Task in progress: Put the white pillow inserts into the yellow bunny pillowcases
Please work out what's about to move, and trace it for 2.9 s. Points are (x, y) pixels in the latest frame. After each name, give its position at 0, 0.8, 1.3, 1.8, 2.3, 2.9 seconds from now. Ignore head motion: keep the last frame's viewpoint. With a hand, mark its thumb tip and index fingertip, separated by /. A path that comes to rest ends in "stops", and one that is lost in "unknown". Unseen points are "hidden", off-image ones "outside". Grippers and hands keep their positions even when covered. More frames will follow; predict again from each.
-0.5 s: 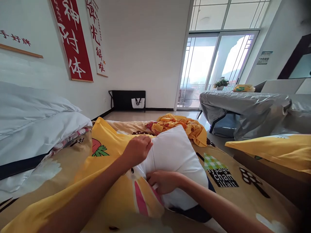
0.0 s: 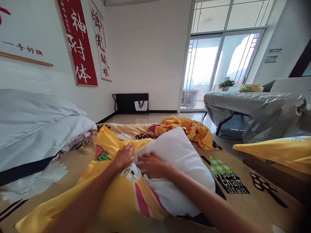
white pillow insert with navy stripe: (173, 168) (179, 172) (178, 182) (191, 152) (150, 176) (154, 178)
yellow bunny pillowcase: (112, 184) (112, 173) (111, 173) (144, 116) (149, 138) (149, 138)
left hand: (132, 155)/(134, 146) (157, 140)/(156, 139) (162, 147)/(162, 148) (165, 125)/(165, 125) (122, 164)/(123, 166) (144, 137)/(147, 133)
right hand: (144, 171)/(137, 166) (130, 188)/(126, 181) (194, 163)/(191, 158) (184, 162)/(186, 160) (142, 193)/(137, 182) (178, 154)/(177, 148)

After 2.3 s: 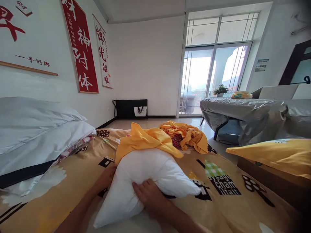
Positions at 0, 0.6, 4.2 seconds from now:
white pillow insert with navy stripe: (146, 178) (150, 180) (149, 188)
yellow bunny pillowcase: (146, 141) (145, 141) (143, 153)
left hand: (120, 166)/(121, 168) (141, 140)/(144, 136) unknown
right hand: (138, 194)/(133, 183) (172, 156)/(172, 151) (193, 143)/(199, 150)

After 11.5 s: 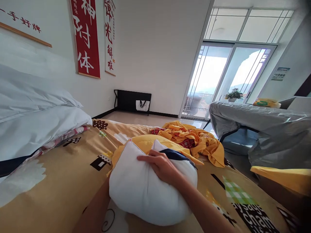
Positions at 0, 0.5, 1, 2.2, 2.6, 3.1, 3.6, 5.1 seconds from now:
white pillow insert with navy stripe: (151, 183) (162, 200) (163, 194) (165, 190) (168, 189) (176, 191) (179, 186) (170, 196)
right hand: (149, 162)/(136, 160) (165, 180)/(151, 174) (156, 174)/(152, 177) (167, 173)/(155, 159) (176, 172)/(161, 157) (180, 178)/(166, 161) (174, 172)/(161, 161) (155, 184)/(151, 176)

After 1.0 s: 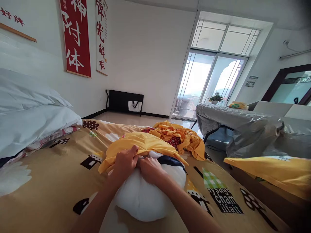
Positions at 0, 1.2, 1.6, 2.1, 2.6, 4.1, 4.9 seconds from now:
white pillow insert with navy stripe: (150, 183) (152, 180) (154, 178) (160, 179) (163, 176) (155, 184) (155, 187)
left hand: (135, 154)/(137, 153) (123, 157)/(123, 156) (115, 171)/(117, 168) (132, 159)/(135, 156) (134, 159)/(138, 162) (138, 162)/(139, 162) (148, 167)/(149, 169)
right hand: (144, 167)/(140, 170) (154, 165)/(143, 154) (161, 164)/(149, 152) (164, 169)/(153, 154) (160, 164)/(149, 156) (143, 175)/(140, 169) unknown

